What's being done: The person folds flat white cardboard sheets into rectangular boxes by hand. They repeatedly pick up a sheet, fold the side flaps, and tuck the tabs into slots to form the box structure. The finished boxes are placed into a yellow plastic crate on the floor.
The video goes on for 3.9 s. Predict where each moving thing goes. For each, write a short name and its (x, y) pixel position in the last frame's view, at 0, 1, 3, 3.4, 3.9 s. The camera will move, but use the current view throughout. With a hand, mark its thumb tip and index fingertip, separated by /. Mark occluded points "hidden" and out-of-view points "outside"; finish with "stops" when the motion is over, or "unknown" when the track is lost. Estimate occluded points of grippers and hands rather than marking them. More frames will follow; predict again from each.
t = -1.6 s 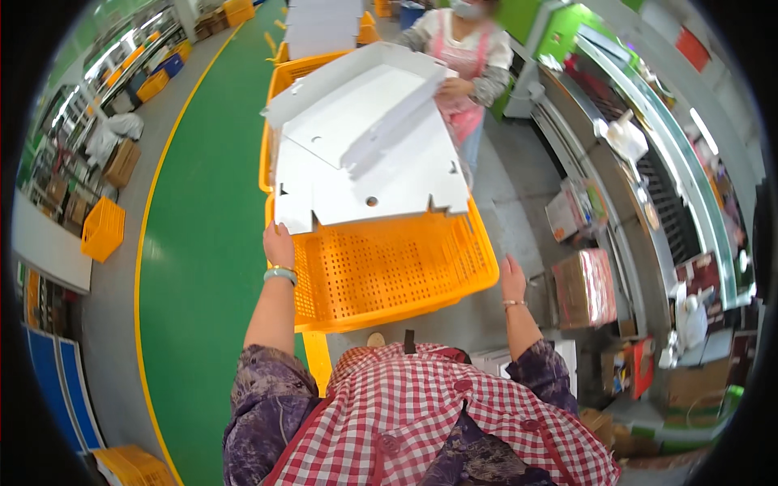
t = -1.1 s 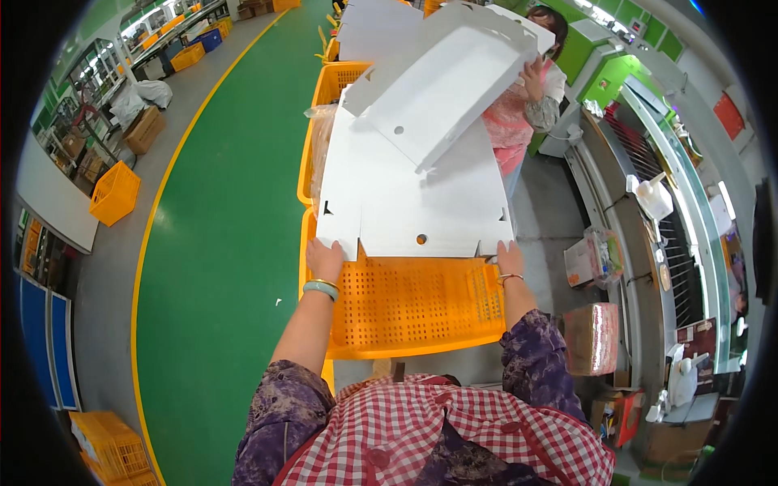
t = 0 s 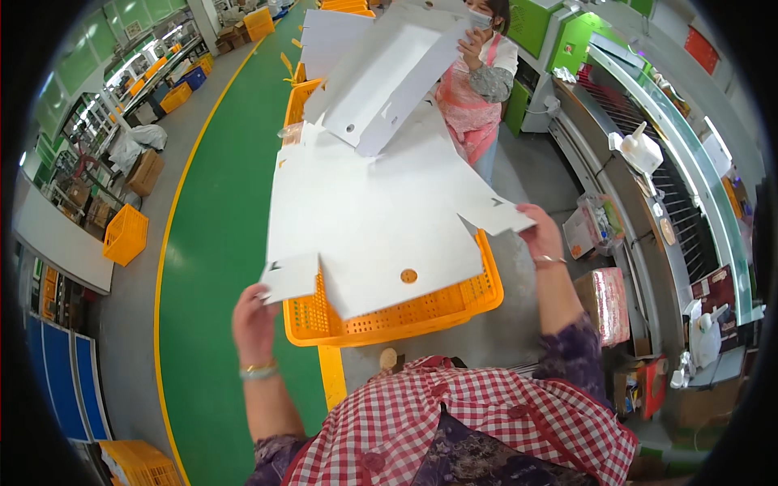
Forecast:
white cardboard box blank: (383, 207) (428, 323) (342, 435) (322, 388) (306, 320)
left hand: (254, 301)/(257, 282) (309, 326)/(325, 318) (236, 482)/(262, 478) (261, 468)/(268, 464) (250, 387)/(254, 390)
right hand: (531, 209)/(518, 206) (484, 335)/(498, 312) (498, 482)/(471, 479) (464, 474)/(443, 471) (403, 388)/(405, 381)

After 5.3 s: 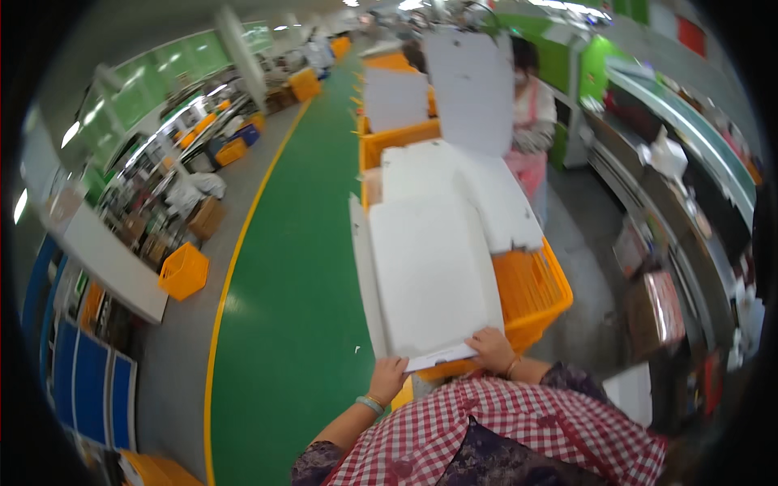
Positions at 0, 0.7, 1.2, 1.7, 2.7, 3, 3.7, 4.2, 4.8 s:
white cardboard box blank: (432, 277) (411, 272) (418, 275) (417, 273) (415, 280) (416, 277) (411, 272) (408, 269) (416, 272)
left hand: (406, 372)/(405, 358) (374, 369)/(361, 368) (366, 385)/(360, 378) (368, 383)/(359, 377) (382, 387)/(372, 386) (387, 384)/(379, 382) (424, 371)/(414, 372) (405, 370)/(400, 369) (410, 371)/(401, 369)
right hand: (471, 354)/(468, 344) (437, 356)/(447, 349) (445, 382)/(462, 373) (445, 381)/(461, 373) (463, 375)/(473, 368) (475, 373)/(474, 369) (470, 365)/(471, 362) (461, 360)/(465, 357) (470, 359)/(475, 356)

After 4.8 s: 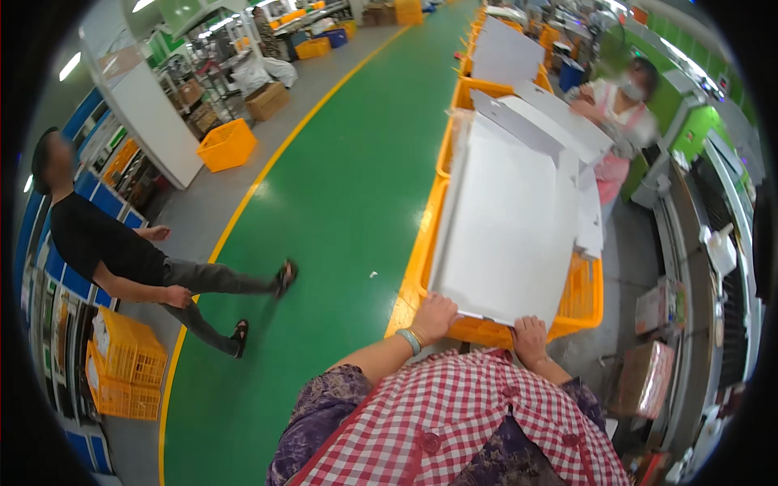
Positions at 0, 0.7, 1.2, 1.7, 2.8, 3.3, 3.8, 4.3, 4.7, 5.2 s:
white cardboard box blank: (504, 231) (523, 258) (526, 256) (502, 263) (545, 333) (534, 384) (549, 378) (560, 373) (563, 365) (539, 347)
left hand: (459, 317)/(452, 311) (478, 306)/(480, 305) (542, 343)/(552, 336) (357, 178)/(358, 155) (512, 275)/(502, 247) (509, 354)/(506, 326) (526, 343)/(523, 322) (546, 338)/(542, 317) (561, 339)/(550, 321) (497, 370)/(511, 321)
right hand: (512, 329)/(517, 328) (550, 312)/(549, 297) (479, 303)/(476, 294) (634, 299)/(626, 280) (610, 298)/(614, 291) (582, 342)/(594, 332) (583, 328)/(595, 319) (591, 325)/(600, 314) (579, 338)/(590, 326) (588, 355)/(596, 340)

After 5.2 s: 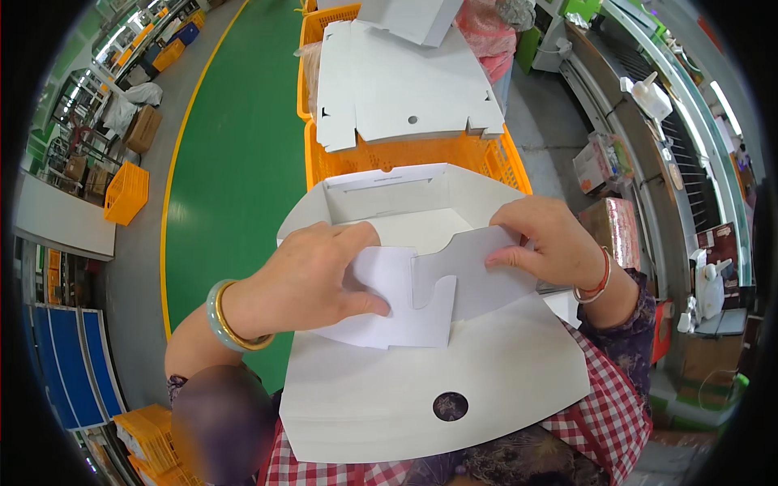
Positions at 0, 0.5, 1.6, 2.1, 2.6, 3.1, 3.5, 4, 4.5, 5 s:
white cardboard box blank: (419, 273) (408, 263) (406, 222) (396, 207) (401, 225) (392, 217) (378, 221) (374, 189) (363, 172) (360, 165)
left hand: (379, 316)/(367, 257) (389, 299)/(362, 253) (335, 283)/(332, 258) (329, 311)/(332, 294) (325, 236)/(317, 211) (364, 267)/(341, 263) (347, 296)/(325, 294) (339, 309)/(329, 307) (339, 263)/(330, 263) (359, 251)/(350, 245)
right hand: (495, 261)/(502, 237) (487, 274)/(499, 250) (478, 260)/(485, 245) (511, 284)/(502, 273) (472, 212)/(474, 196) (456, 260)/(463, 237) (455, 282)/(454, 248) (485, 277)/(472, 249) (437, 239)/(429, 221) (440, 229)/(445, 225)

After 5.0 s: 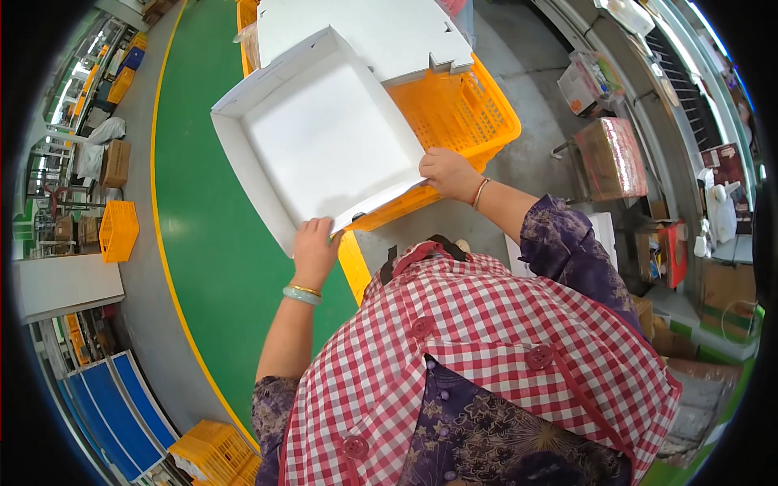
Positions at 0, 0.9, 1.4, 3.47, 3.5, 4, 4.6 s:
white cardboard box blank: (319, 140) (317, 140) (307, 177) (311, 203) (311, 204) (326, 201) (191, 174)
left hand: (342, 230)/(331, 226) (373, 223)/(362, 216) (386, 257)/(374, 261) (411, 298)/(414, 276) (411, 299)/(414, 277) (399, 302)/(405, 286) (53, 184)/(58, 155)
right hand: (424, 185)/(428, 180) (418, 204)/(419, 200) (434, 243)/(435, 234) (442, 240)/(439, 247) (443, 241)/(440, 248) (468, 208)/(453, 212) (378, 153)/outside

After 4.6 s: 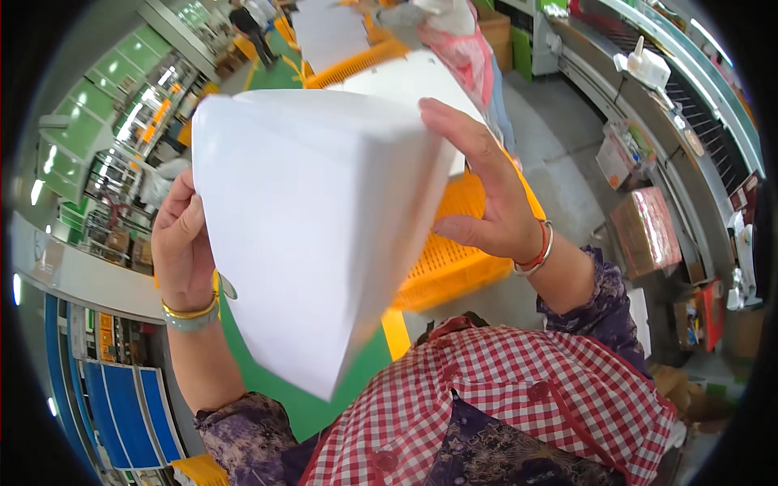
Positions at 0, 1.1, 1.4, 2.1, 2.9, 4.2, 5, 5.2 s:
white cardboard box blank: (322, 225) (335, 269) (327, 287) (339, 290) (339, 300) (334, 373) (375, 243) (375, 242)
left hand: (199, 194)/(205, 178) (303, 194)/(310, 192) (326, 214)/(322, 205) (343, 217)/(331, 208) (336, 227)/(330, 212) (275, 421)/(250, 407) (358, 332)/(359, 330) (360, 338)/(362, 334)
right hand: (425, 230)/(426, 122) (384, 252)/(369, 216) (385, 271)/(371, 235) (405, 222)/(395, 197) (418, 222)/(397, 207) (423, 347)/(430, 337) (457, 303)/(458, 300) (460, 309)/(460, 308)

